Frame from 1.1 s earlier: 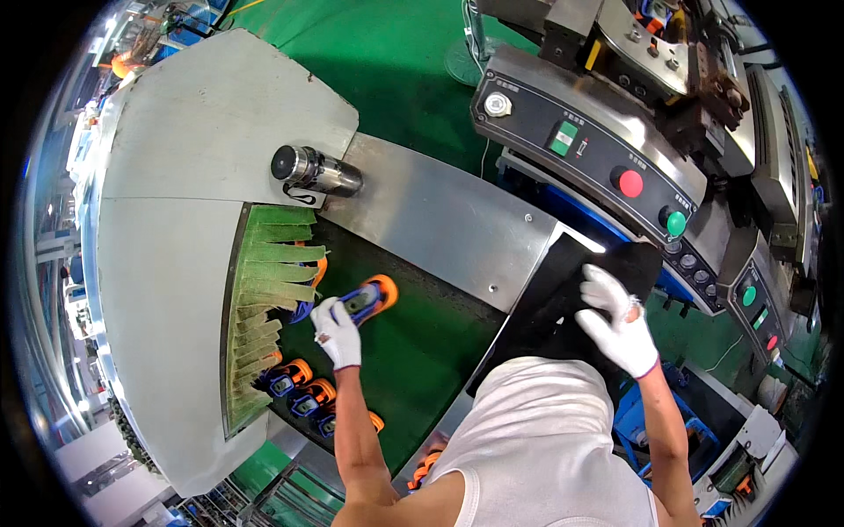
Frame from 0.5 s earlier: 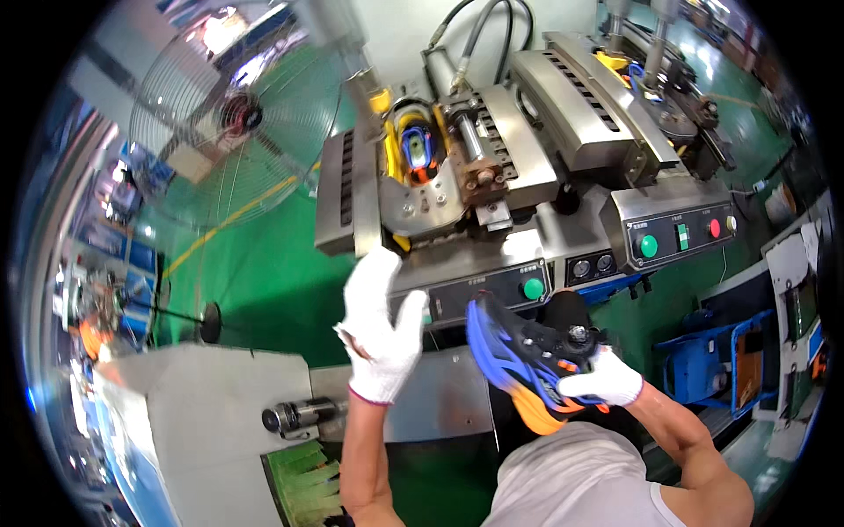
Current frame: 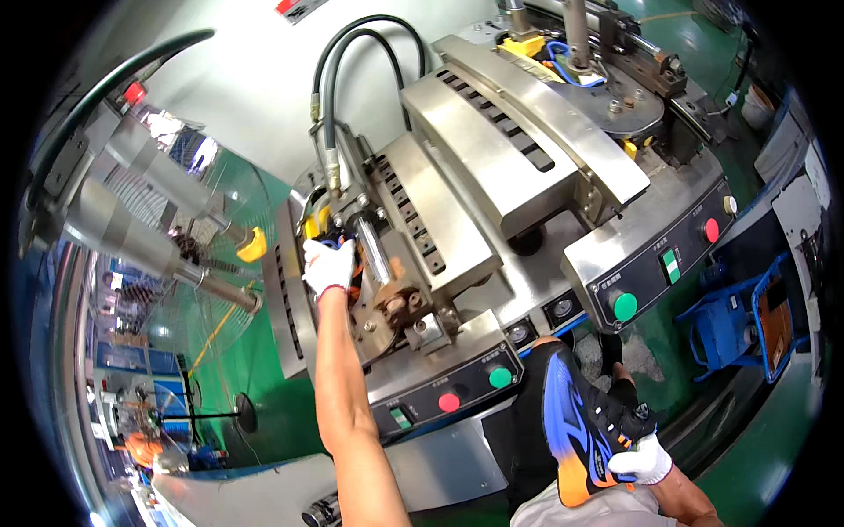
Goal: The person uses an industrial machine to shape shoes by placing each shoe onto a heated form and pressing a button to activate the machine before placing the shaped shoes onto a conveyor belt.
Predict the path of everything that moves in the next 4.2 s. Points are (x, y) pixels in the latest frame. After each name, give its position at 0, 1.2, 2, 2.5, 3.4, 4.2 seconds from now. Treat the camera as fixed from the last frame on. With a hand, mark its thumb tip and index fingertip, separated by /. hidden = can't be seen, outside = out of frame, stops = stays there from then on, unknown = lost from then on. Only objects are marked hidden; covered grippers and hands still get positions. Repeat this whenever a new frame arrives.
blue, black and orange sneaker: (587, 424) (372, 221) (326, 266) hidden hidden hidden
blue, black and orange sneaker: (343, 263) (406, 482) (435, 488) (772, 382) hidden hidden
left hand: (351, 240)/(317, 241) (427, 500)/(405, 496) (423, 477)/(421, 476) (736, 436)/(775, 408) (476, 466)/(466, 458) outside
right hand: (609, 467)/(597, 412) (360, 233)/(370, 225) (498, 460)/(478, 403) (735, 411)/(761, 372) unknown

